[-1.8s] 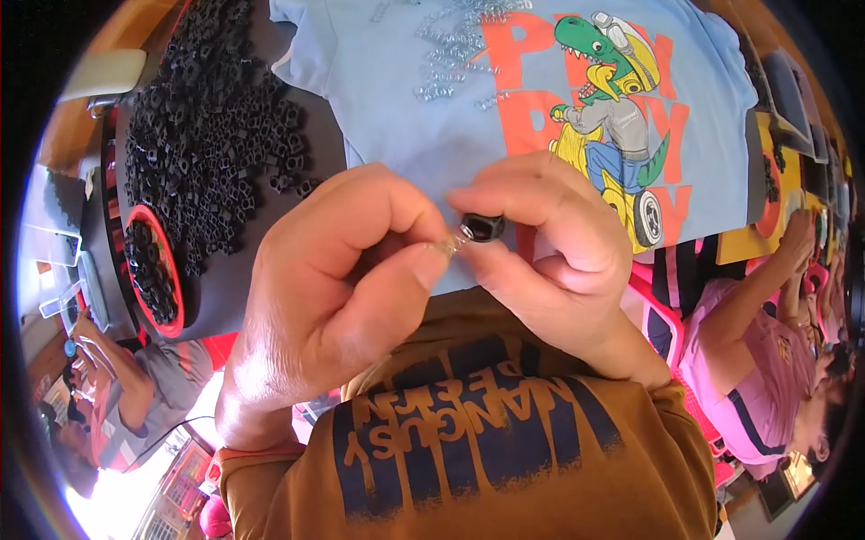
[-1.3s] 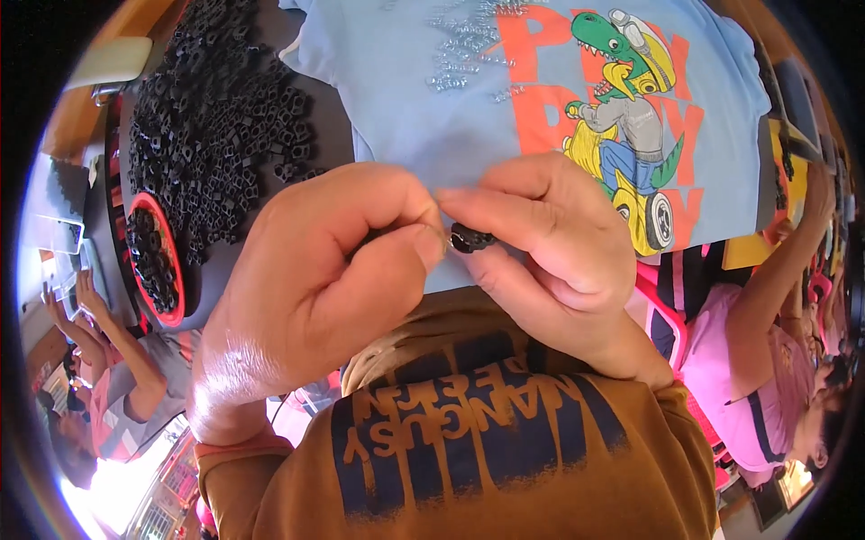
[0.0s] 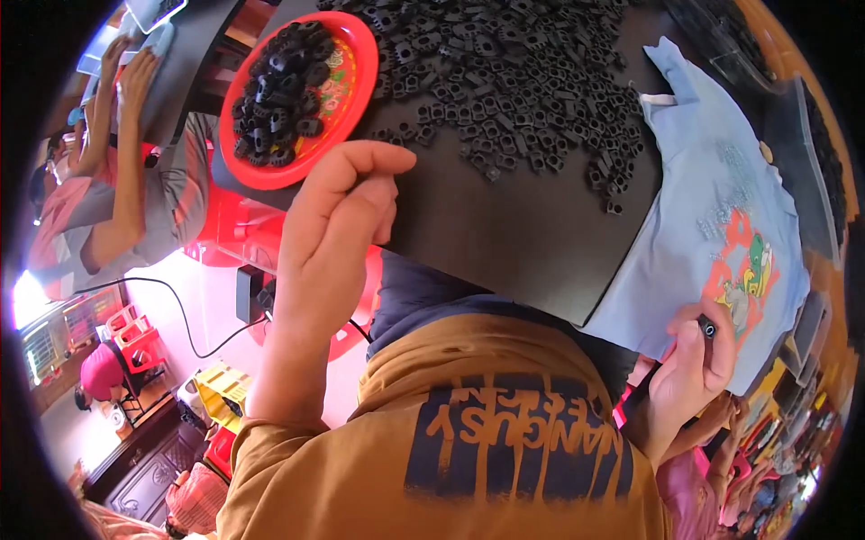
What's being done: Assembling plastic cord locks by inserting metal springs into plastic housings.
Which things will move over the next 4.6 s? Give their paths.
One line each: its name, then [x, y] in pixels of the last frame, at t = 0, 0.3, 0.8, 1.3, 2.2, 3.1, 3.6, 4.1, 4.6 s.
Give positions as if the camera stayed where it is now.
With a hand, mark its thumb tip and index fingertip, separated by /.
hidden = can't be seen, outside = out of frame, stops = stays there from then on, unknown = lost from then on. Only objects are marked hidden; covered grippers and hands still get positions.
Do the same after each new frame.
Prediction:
black cord lock housing: [705, 327] [703, 338] [646, 337] [640, 328] [632, 324] [649, 312] [672, 322] [665, 325] [713, 265]
small metal spring: [710, 329] [708, 343] [649, 338] [642, 328] hidden hidden hidden hidden hidden
black cord lock plunger: hidden [409, 182] [549, 269] [633, 318] [639, 321] [658, 296] hidden hidden hidden
left hand: [372, 190]/[398, 157] [395, 197]/[445, 124] [565, 277]/[562, 241] [643, 335]/[640, 305] [623, 316]/[648, 304] [639, 295]/[662, 283] [625, 312]/[689, 291] [642, 322]/[689, 308] [698, 261]/[739, 239]
right hand: [684, 328]/[700, 304] [682, 347]/[695, 308] [615, 354]/[637, 306] [607, 344]/[636, 302] [620, 336]/[638, 317] [641, 323]/[645, 312] [675, 345]/[678, 323] [661, 336]/[653, 321] [688, 334]/[676, 310]

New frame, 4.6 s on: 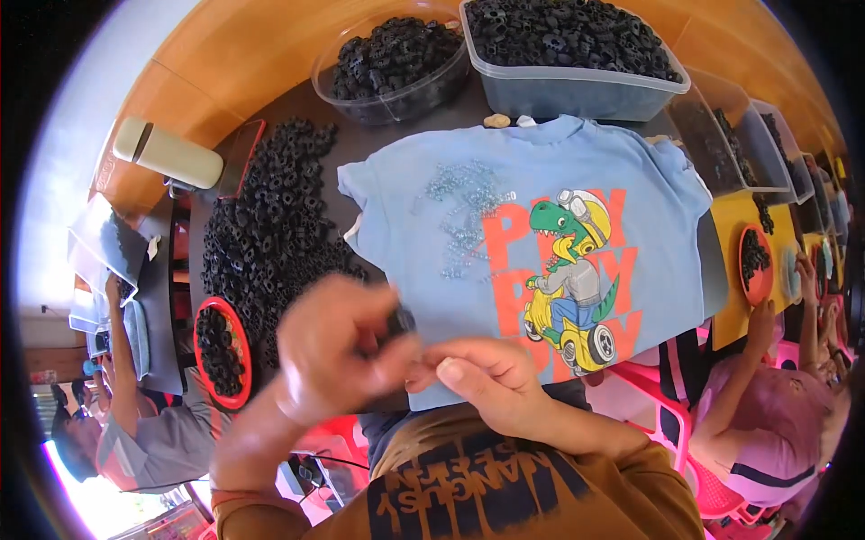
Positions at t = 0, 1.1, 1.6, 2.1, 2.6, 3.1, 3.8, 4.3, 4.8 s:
black cord lock housing: hidden hidden hidden hidden hidden hidden [423, 376] [495, 322] [502, 323]
black cord lock plunger: hidden hidden [296, 358] hidden hidden hidden [381, 371] [401, 329] [425, 280]
left hand: [404, 324]/[391, 292] [372, 344]/[374, 318] [279, 356]/[298, 337] [226, 358]/[222, 351] [248, 338]/[244, 331] [252, 328]/[250, 324] [408, 373]/[417, 368] [454, 277]/[453, 268] [465, 289]/[470, 281]
right hand: [440, 375]/[416, 366] [426, 387]/[414, 371] [433, 384]/[425, 369] [432, 381]/[425, 364] [431, 380]/[423, 364] [430, 381]/[419, 368] [426, 392]/[412, 362] [503, 338]/[501, 305] [514, 337]/[506, 309]

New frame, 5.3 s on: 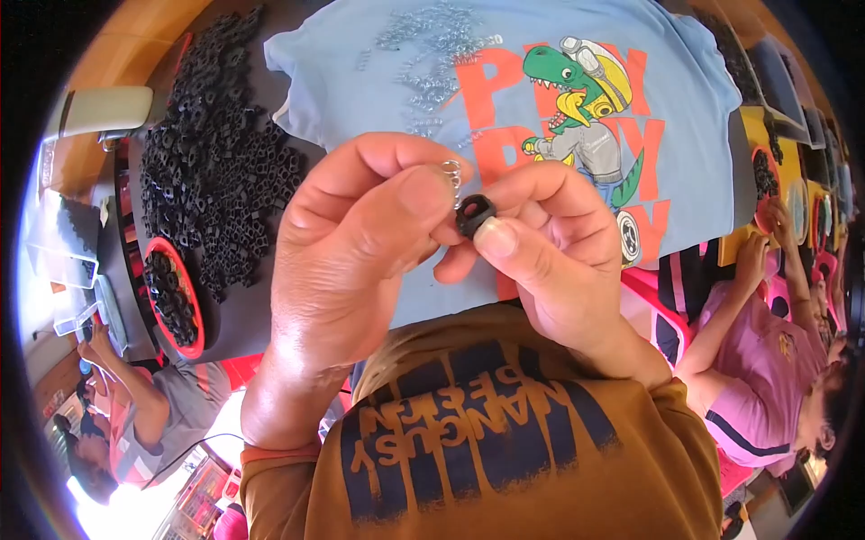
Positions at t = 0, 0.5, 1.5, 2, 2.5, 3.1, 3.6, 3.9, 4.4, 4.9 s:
black cord lock housing: [474, 215] [475, 215] [471, 221] [473, 219] [475, 218] [473, 242] [450, 234] [453, 245] [448, 249] [451, 255]
small metal spring: [453, 180] [466, 203] [470, 216] [477, 219] [479, 218] [478, 241] [448, 230] hidden hidden hidden
black cord lock plunger: [382, 175] [388, 210] [417, 217] [430, 220] [424, 209] [405, 225] [388, 240] [417, 237] [422, 242] hidden
left hand: [422, 179]/[446, 163] [449, 209]/[462, 176] [352, 228]/[349, 131] [433, 225]/[433, 125] [420, 227]/[428, 173] [422, 258]/[438, 219] [376, 256]/[381, 223] [407, 258]/[417, 229] [395, 252]/[403, 235] [414, 280]/[419, 232]
right hand: [498, 235]/[486, 201] [492, 242]/[482, 205] [483, 251]/[465, 193] [486, 247]/[471, 209] [479, 247]/[471, 198] [476, 263]/[478, 226] [458, 271]/[444, 219] [457, 277]/[439, 230] [457, 272]/[438, 240] [455, 275]/[441, 250]

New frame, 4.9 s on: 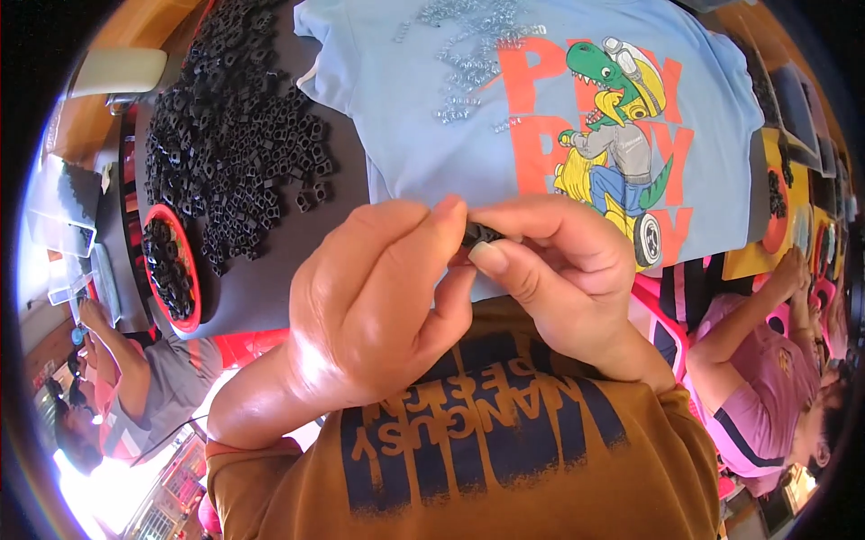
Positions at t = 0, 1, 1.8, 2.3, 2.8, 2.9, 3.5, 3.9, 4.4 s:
left hand: [436, 260]/[452, 208] outside [517, 176]/[510, 155] [336, 295]/[317, 283] [352, 306]/[331, 288] [352, 307]/[331, 287] [344, 308]/[326, 290] [335, 302]/[321, 288] [198, 302]/[191, 258]
right hand: [484, 257]/[473, 230] [471, 264]/[453, 229] [477, 302]/[474, 280] [333, 213]/[301, 182] [301, 183]/[278, 169] [301, 184]/[277, 170] [228, 152]/[208, 160] [213, 165]/[208, 154] [246, 223]/[222, 196]

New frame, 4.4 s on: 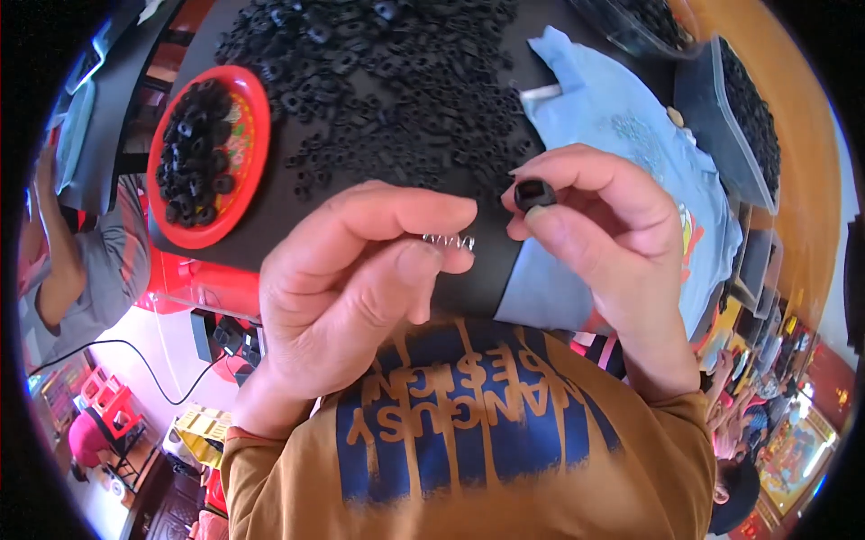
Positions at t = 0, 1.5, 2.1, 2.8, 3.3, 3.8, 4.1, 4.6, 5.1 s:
black cord lock housing: [534, 196] [616, 278] [625, 280] [615, 274] [615, 277] [614, 282] [602, 266] [600, 279] [593, 276]
small metal spring: [449, 242] [613, 277] [624, 278] [614, 272] [613, 275] [611, 280] [598, 264] hidden hidden
black cord lock plunger: hidden hidden hidden hidden hidden hidden [578, 223] [600, 267] hidden
left hand: [425, 258]/[459, 207] [596, 200]/[611, 186] [535, 244]/[566, 222] [442, 156]/[447, 134] [474, 156]/[494, 135] [467, 145]/[480, 126] [554, 225]/[567, 196] [587, 276]/[588, 255] [567, 276]/[589, 266]
right hand: [542, 223]/[525, 177] [611, 296]/[620, 268] [614, 298]/[624, 269] [604, 296]/[615, 269] [604, 299]/[615, 269] [604, 302]/[613, 272] [595, 292]/[603, 255] [593, 294]/[606, 265] [582, 290]/[594, 270]

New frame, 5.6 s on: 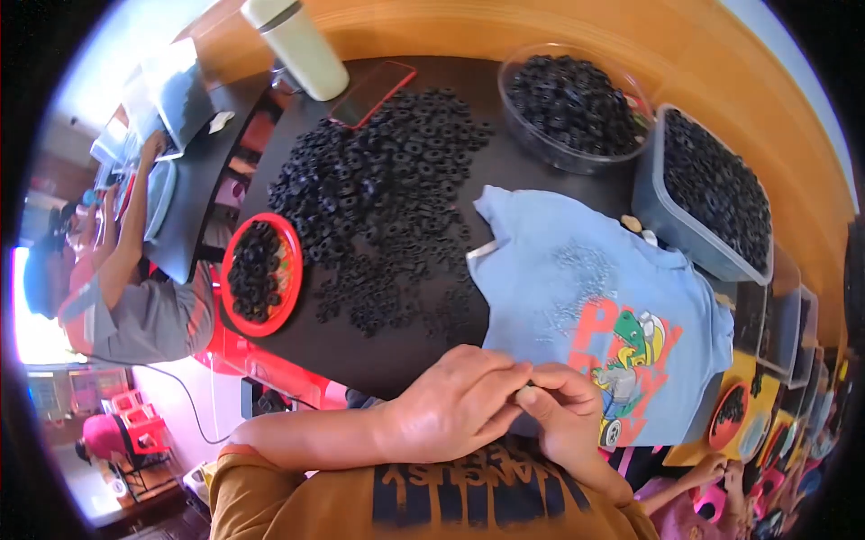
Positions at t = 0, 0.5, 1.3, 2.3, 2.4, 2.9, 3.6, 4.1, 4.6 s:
black cord lock housing: [524, 390] [496, 372] hidden [603, 177] [608, 124] hidden hidden hidden hidden
rectangular plastic tub of black parts: [705, 193] [705, 193] [705, 193] [705, 193] [705, 193] [705, 193] [708, 210] [714, 210] [720, 203]
left hand: [510, 408]/[526, 368] [486, 384]/[498, 360] [496, 376]/[504, 358] [501, 364]/[518, 345] [502, 359]/[519, 348] [495, 351]/[512, 341] [491, 349]/[507, 336] [489, 377]/[511, 357] [500, 390]/[522, 367]
right hand: [521, 397]/[521, 380] [502, 384]/[492, 370] [511, 382]/[505, 369] [619, 184]/[608, 180] [623, 137]/[611, 135] [762, 245]/[781, 236] [768, 275]/[763, 269] [774, 268]/[770, 263] [781, 258]/[776, 251]

